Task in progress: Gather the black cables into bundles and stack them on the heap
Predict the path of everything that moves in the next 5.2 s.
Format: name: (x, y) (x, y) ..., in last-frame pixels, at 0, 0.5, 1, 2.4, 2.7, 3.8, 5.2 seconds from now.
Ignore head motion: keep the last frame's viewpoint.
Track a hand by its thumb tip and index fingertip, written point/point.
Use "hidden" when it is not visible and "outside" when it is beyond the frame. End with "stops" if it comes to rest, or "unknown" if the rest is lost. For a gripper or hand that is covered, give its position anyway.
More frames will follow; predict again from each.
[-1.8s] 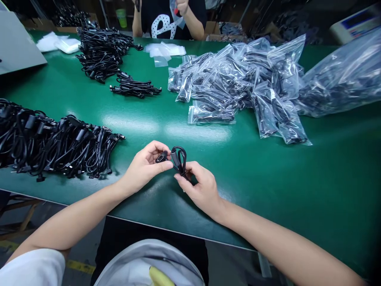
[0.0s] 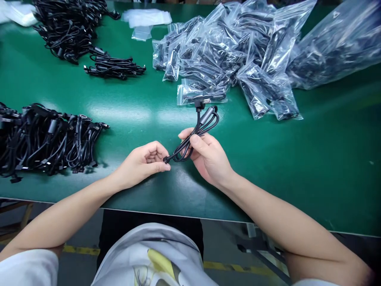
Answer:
black cable bundle: (193, 135) (201, 138) (202, 139) (185, 146) (185, 141) (194, 147) (177, 162)
coiled black cable: hidden hidden hidden hidden hidden (177, 157) (158, 166)
left hand: (173, 168)/(165, 159) (173, 168)/(166, 161) (173, 167)/(169, 161) (170, 177)/(168, 171) (91, 147)/(79, 132) (163, 149)/(154, 138) (156, 156)/(148, 138)
right hand: (189, 134)/(181, 136) (189, 146)/(182, 145) (188, 149)/(184, 147) (179, 148)/(180, 145) (176, 141)/(178, 136) (172, 152)/(168, 150) (157, 174)/(156, 178)

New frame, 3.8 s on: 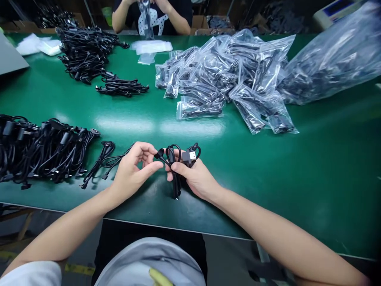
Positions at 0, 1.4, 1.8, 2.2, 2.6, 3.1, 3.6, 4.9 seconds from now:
black cable bundle: (189, 159) (174, 173) (178, 179) (177, 178) (177, 175) (178, 175) (181, 171) (172, 180)
coiled black cable: (174, 168) (156, 176) (158, 181) (159, 180) (160, 176) (164, 169) (168, 166) (156, 172)
left hand: (162, 161)/(154, 150) (155, 167)/(149, 150) (152, 176)/(152, 157) (154, 170)/(151, 151) (154, 161)/(152, 153) (153, 159)/(153, 150) (151, 156)/(155, 144) (149, 157)/(154, 148)
right hand: (169, 163)/(166, 161) (155, 183)/(155, 188) (159, 186)/(159, 200) (159, 185)/(163, 199) (162, 179)/(160, 192) (161, 179)/(160, 183) (166, 174)/(164, 183) (161, 179)/(164, 183)

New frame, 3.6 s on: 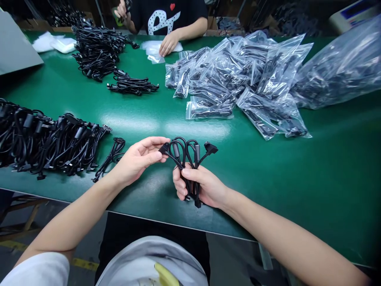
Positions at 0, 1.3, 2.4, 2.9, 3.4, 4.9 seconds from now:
black cable bundle: (194, 169) (182, 178) (178, 182) (176, 177) (205, 160) (191, 172)
coiled black cable: (181, 163) (168, 169) (164, 172) (165, 172) (193, 155) hidden
coiled black cable: (110, 158) (110, 158) (110, 158) (110, 158) (110, 158) (164, 164)
left hand: (165, 153)/(169, 141) (162, 153)/(168, 145) (164, 154)/(166, 146) (166, 154)/(169, 146) (179, 181)/(175, 169) (169, 158)/(165, 153)
right hand: (179, 171)/(177, 180) (171, 177)/(175, 180) (179, 176)/(174, 179) (171, 180)/(174, 177) (192, 149)/(187, 150) (174, 164)/(167, 157)

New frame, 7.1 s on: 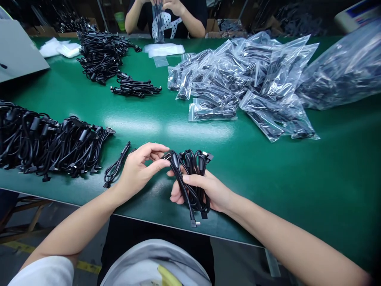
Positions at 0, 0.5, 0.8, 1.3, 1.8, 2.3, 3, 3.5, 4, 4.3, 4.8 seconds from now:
black cable bundle: (196, 179) (197, 169) (210, 157) (214, 158) (208, 158) (190, 178) (187, 177) (188, 180) (189, 180) (188, 181) (191, 177)
coiled black cable: (182, 180) (186, 166) (200, 152) (203, 150) hidden hidden hidden hidden hidden hidden hidden
coiled black cable: (117, 165) (117, 165) (117, 165) (117, 165) (117, 165) (159, 171) (175, 175) stops
left hand: (170, 161)/(168, 151) (173, 165)/(167, 154) (182, 181)/(173, 177) (175, 174)/(178, 174) (138, 149)/(131, 142) (167, 161)/(163, 147) (168, 164)/(165, 155) (169, 164)/(165, 155) (169, 164)/(166, 155) (169, 164)/(166, 155) (171, 170)/(172, 158)
right hand: (180, 178)/(170, 176) (185, 163)/(181, 158) (199, 148)/(196, 144) (201, 152)/(199, 145) (192, 156)/(195, 149) (173, 176)/(169, 165) (173, 178)/(180, 173) stops

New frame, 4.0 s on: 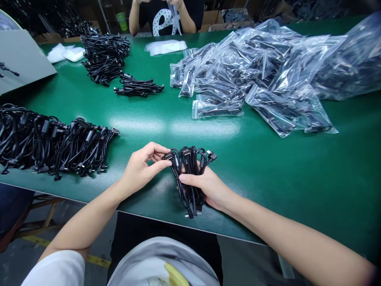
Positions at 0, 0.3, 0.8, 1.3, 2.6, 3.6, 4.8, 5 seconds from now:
black cable bundle: (193, 178) (192, 179) (195, 175) (193, 180) (209, 156) (221, 152) (217, 163) (212, 158)
coiled black cable: (180, 175) (180, 176) (179, 173) (175, 176) (197, 156) hidden hidden hidden
left hand: (172, 162)/(169, 153) (173, 162)/(169, 153) (175, 168)/(176, 156) (177, 170)/(174, 165) (189, 196)/(183, 186) (183, 180)/(176, 177) (182, 177)/(176, 177) (186, 192)/(178, 187)
right hand: (176, 177)/(184, 173) (176, 177)/(184, 172) (177, 179)/(185, 174) (175, 185)/(182, 178) (196, 152)/(200, 154) (193, 160)/(200, 155) (188, 171)/(196, 158) (188, 166)/(187, 159)

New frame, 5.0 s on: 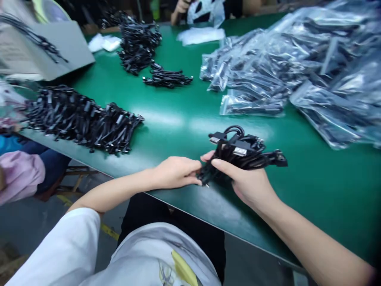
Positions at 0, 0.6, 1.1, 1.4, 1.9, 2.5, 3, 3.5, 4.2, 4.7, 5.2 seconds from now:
black cable bundle: (237, 155) (229, 154) (226, 156) (199, 124) (157, 85) (161, 88) stops
coiled black cable: hidden (117, 133) (170, 140) (184, 175) (176, 149) (194, 154) (205, 151) (204, 149) (205, 150) (201, 152) (202, 156)
left hand: (201, 185)/(193, 178) (120, 130)/(117, 129) (168, 131)/(169, 138) (190, 174)/(186, 178) (177, 144)/(177, 148) (194, 149)/(193, 147) (196, 152)/(192, 139) (195, 150)/(192, 138) (195, 154)/(195, 135) (198, 151)/(192, 146) (197, 148)/(189, 138)
right hand: (209, 158)/(209, 151) (208, 152)/(208, 145) (208, 150)/(210, 152) (180, 133)/(192, 132) (150, 98)/(155, 83) (186, 160)/(190, 152) (206, 161)/(203, 163) (203, 158)/(200, 161) (202, 157)/(202, 164) (201, 154)/(197, 161) (199, 153)/(194, 161)

